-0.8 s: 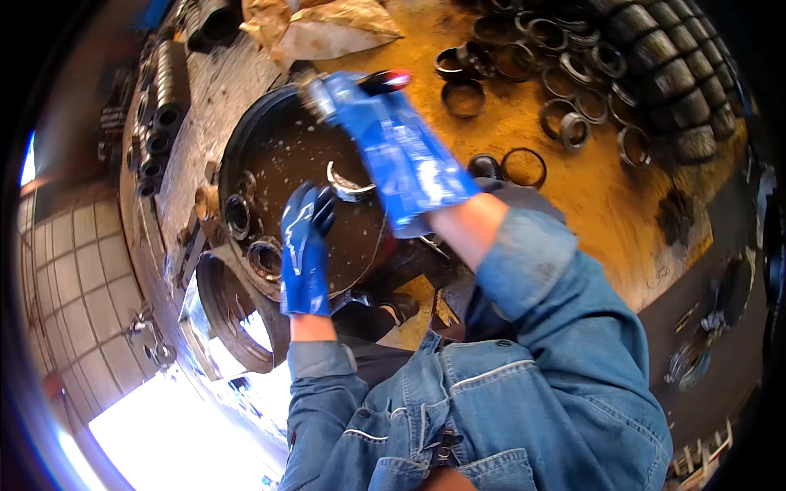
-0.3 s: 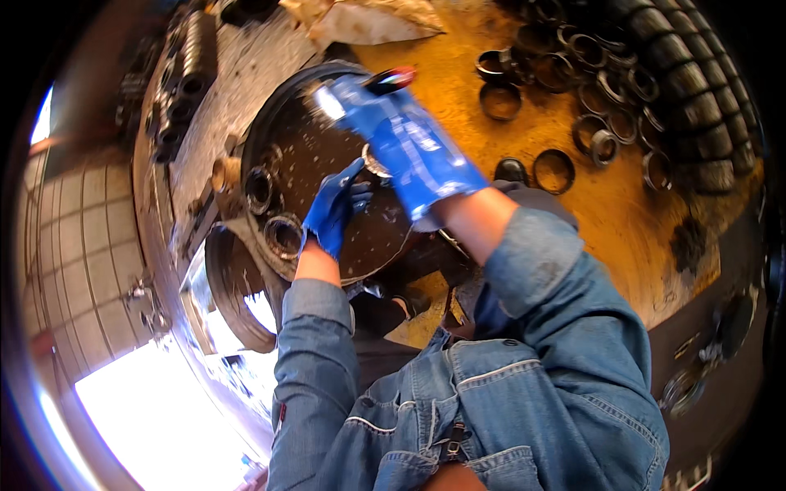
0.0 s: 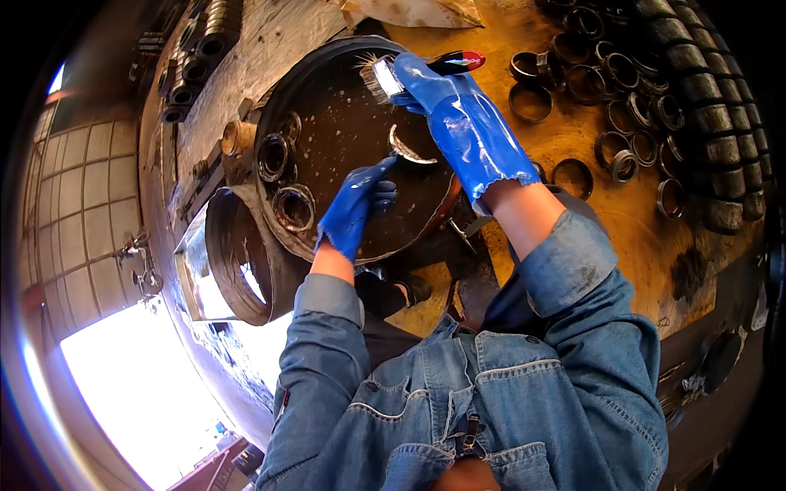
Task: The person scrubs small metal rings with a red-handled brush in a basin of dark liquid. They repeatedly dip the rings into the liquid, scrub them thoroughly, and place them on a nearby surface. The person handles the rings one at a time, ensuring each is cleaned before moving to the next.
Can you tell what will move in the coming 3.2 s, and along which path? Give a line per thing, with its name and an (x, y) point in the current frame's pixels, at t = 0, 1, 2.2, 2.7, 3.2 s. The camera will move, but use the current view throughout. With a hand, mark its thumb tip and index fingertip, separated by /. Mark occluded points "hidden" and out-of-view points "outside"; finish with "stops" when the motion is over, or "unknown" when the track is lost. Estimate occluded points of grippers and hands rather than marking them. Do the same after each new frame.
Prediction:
red-handled brush: (424, 70) (392, 147) (379, 170) (383, 162) (395, 176)
metal ring: (413, 144) (341, 215) (360, 205) (356, 210) (351, 205)
left hand: (385, 162)/(392, 169) (332, 213)/(336, 220) (360, 225)/(350, 204) (356, 231)/(348, 212) (352, 218)/(347, 209)
right hand: (430, 124)/(437, 129) (379, 169)/(388, 165) (364, 181)/(383, 178) (368, 174)/(381, 178) (384, 186)/(393, 183)

